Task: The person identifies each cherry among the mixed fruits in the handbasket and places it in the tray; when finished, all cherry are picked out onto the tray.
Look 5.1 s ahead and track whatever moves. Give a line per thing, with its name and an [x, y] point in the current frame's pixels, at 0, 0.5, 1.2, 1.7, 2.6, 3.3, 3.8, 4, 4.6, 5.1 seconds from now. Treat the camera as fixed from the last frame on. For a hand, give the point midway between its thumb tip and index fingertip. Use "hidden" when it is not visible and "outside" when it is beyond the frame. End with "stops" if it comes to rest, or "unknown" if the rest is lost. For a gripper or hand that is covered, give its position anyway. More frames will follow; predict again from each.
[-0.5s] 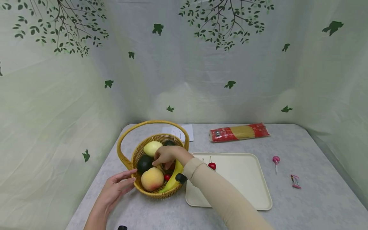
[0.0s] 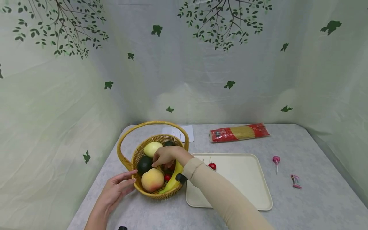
right hand: [148, 165] [152, 161] [150, 167] [149, 168] [150, 170] [152, 167] [154, 164] [156, 163] [157, 160] [160, 160]

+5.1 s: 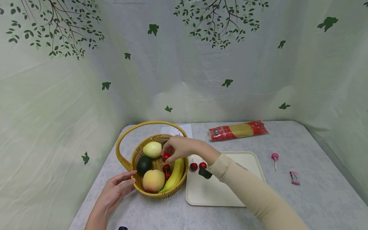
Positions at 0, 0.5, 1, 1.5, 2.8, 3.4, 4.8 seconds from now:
red cherry: [166, 157] [173, 157] [180, 157] [197, 148] [221, 160] stops
right hand: [159, 160] [167, 159] [173, 160] [191, 151] [215, 162] [215, 164] [185, 156]

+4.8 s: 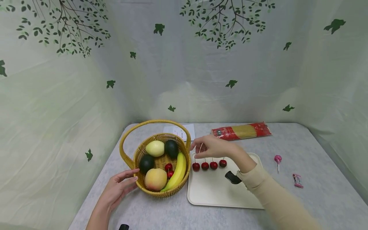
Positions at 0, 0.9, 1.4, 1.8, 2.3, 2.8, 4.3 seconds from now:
right hand: [187, 155] [165, 161] [158, 162] [155, 160] [153, 162] [154, 167] [157, 169]

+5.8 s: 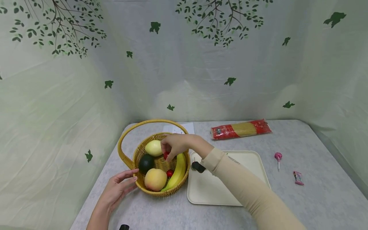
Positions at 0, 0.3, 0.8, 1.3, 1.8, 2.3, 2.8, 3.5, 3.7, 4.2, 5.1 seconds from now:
red cherry: [167, 155] [167, 155] [172, 155] [182, 156] [193, 155] [210, 150] [230, 151] [239, 157] [238, 158] [236, 160] [234, 162]
right hand: [160, 158] [159, 160] [166, 159] [175, 160] [185, 159] [202, 154] [220, 153] [229, 160] [229, 160] [227, 162] [226, 157]

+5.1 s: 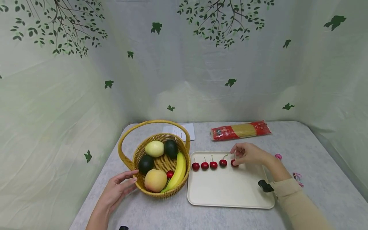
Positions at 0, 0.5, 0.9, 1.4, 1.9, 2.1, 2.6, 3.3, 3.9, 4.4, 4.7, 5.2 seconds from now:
right hand: [226, 159] [214, 154] [196, 163] [172, 168] [160, 167] [158, 165] [157, 169] [161, 173] [163, 175] [163, 175] [162, 174] [162, 170]

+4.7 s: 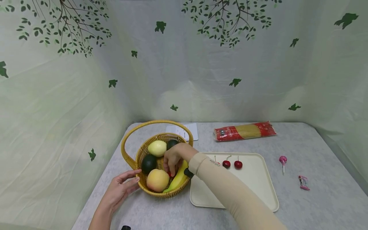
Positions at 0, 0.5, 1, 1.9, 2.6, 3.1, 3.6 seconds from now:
red cherry: [171, 174] [171, 168] [171, 162] [178, 161] [191, 160] [212, 154] [235, 154]
right hand: [164, 174] [164, 170] [164, 165] [171, 164] [184, 163] [204, 157] [227, 155]

